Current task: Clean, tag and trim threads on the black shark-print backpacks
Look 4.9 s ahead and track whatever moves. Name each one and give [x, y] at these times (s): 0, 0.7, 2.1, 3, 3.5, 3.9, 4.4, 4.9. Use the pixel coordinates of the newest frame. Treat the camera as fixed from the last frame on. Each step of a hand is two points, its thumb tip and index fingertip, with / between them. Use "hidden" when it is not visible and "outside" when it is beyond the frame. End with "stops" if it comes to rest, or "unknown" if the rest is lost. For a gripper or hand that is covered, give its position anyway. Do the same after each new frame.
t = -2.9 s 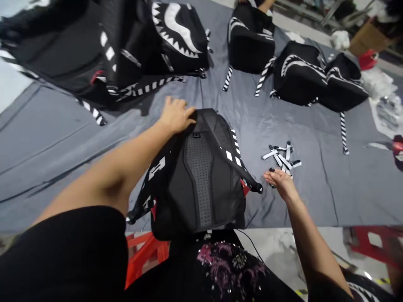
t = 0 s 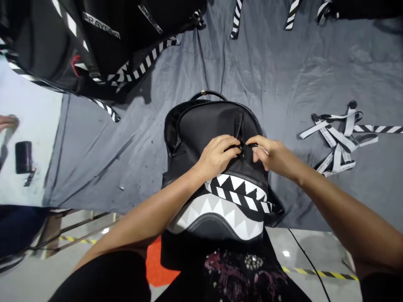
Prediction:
black shark-print backpack: [215, 172] [211, 171] [213, 171] [207, 169] [207, 173] [205, 175] [205, 175] [207, 178]
white zipper-pull tag with black ends: [261, 149] [274, 146] [252, 141] [286, 130] [284, 136] [278, 140] [279, 142] [276, 142]
left hand: [235, 153]/[239, 152] [237, 157]/[238, 153] [233, 158]/[244, 155] [230, 159]/[238, 159] [232, 164]/[237, 161] [230, 165]/[239, 159] stops
right hand: [254, 149]/[246, 145] [246, 154]/[243, 151] [244, 149]/[242, 140] [243, 151]/[244, 155] [240, 151]/[242, 149] [239, 153]/[242, 154] [240, 153]/[242, 155] [238, 150]/[242, 152]

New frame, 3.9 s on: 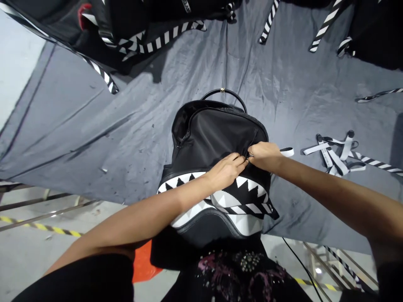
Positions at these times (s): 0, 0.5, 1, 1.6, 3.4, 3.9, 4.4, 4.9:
black shark-print backpack: [215, 174] [216, 174] [217, 177] [217, 173] [297, 21] stops
black shark-print backpack: [101, 29] [101, 29] [101, 29] [101, 29] [101, 29] [126, 100] [155, 180] [178, 205]
white zipper-pull tag with black ends: [285, 152] [286, 154] [282, 154] [285, 154] outside stops
white zipper-pull tag with black ends: hidden hidden hidden hidden hidden hidden [326, 160] [267, 211]
left hand: [240, 168]/[249, 164] [237, 169]/[249, 162] [236, 170]/[248, 162] [251, 173]/[249, 161] unknown
right hand: [251, 158]/[252, 159] [251, 158]/[252, 160] [250, 155]/[252, 157] [252, 154]/[255, 153] [294, 190]/[294, 182] [316, 156]/[321, 155] [326, 161]/[327, 156] [274, 223]/[265, 211]

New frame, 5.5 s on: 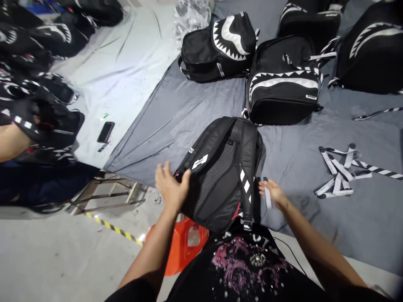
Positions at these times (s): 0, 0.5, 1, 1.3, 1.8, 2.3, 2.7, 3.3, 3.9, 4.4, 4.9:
black shark-print backpack: [219, 174] [230, 175] [244, 177] [241, 176] [225, 177] [230, 172] [230, 172] stops
white zipper-pull tag with black ends: [268, 196] [275, 191] [284, 184] [289, 180] [278, 184] [287, 173] [281, 161] [263, 151] [290, 156] [279, 152] [276, 154]

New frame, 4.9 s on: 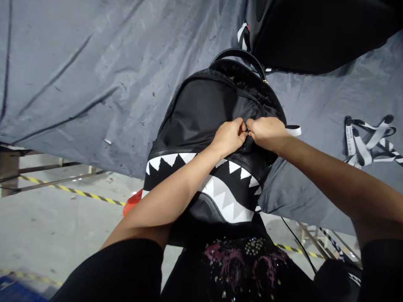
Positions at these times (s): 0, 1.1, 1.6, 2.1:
white zipper-pull tag with black ends: [292, 131] hidden [289, 115] [287, 114]

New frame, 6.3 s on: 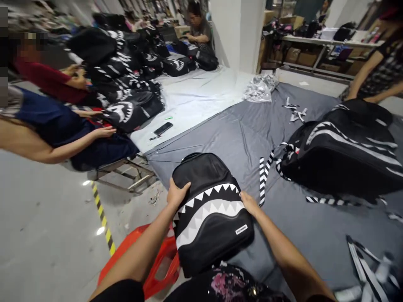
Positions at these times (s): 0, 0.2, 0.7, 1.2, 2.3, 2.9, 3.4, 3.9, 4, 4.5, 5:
black shark-print backpack: [211, 211] [221, 214] [256, 231] [262, 222] [264, 220] [259, 221] [254, 218] [254, 216] [252, 216] [249, 214] [245, 213]
white zipper-pull tag with black ends: hidden hidden hidden hidden [334, 252] [296, 226] [303, 229] [290, 211] [289, 211] [312, 223] [307, 213]
right hand: [242, 189]/[240, 189] [261, 219]/[258, 216] [279, 236]/[277, 229] [280, 241]/[277, 238] [340, 250]/[336, 245] [290, 223]/[289, 220] [274, 216]/[276, 214] [285, 211]/[284, 206] [288, 212]/[284, 208] [281, 210]/[278, 210] [278, 206]/[278, 206]

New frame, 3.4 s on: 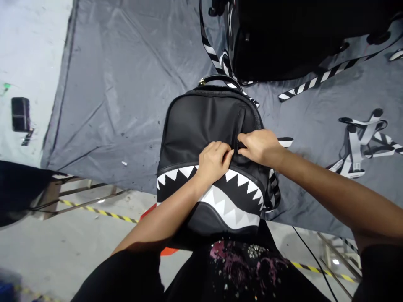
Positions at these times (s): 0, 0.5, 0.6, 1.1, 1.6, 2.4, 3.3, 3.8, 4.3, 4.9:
black shark-print backpack: [213, 166] [212, 165] [210, 165] [208, 165] [208, 163] [207, 161] [207, 158] [207, 156] stops
white zipper-pull tag with black ends: [283, 143] [260, 129] [258, 131] [293, 130] [286, 118] [280, 116] [281, 118] [276, 120] [274, 118] [268, 112]
left hand: [232, 151]/[229, 153] [245, 145]/[240, 130] [245, 138]/[236, 127] [235, 134]/[234, 136] [236, 137]/[236, 137] [235, 136]/[236, 137] [239, 138]/[237, 137] [235, 138]/[234, 139] unknown
right hand: [241, 147]/[244, 143] [252, 133]/[250, 126] [256, 133]/[251, 130] [247, 134]/[245, 137] [244, 130]/[247, 129] [244, 134]/[244, 135] [244, 127]/[246, 128] [240, 135]/[240, 135] [237, 132]/[241, 131] [236, 129]/[241, 131]

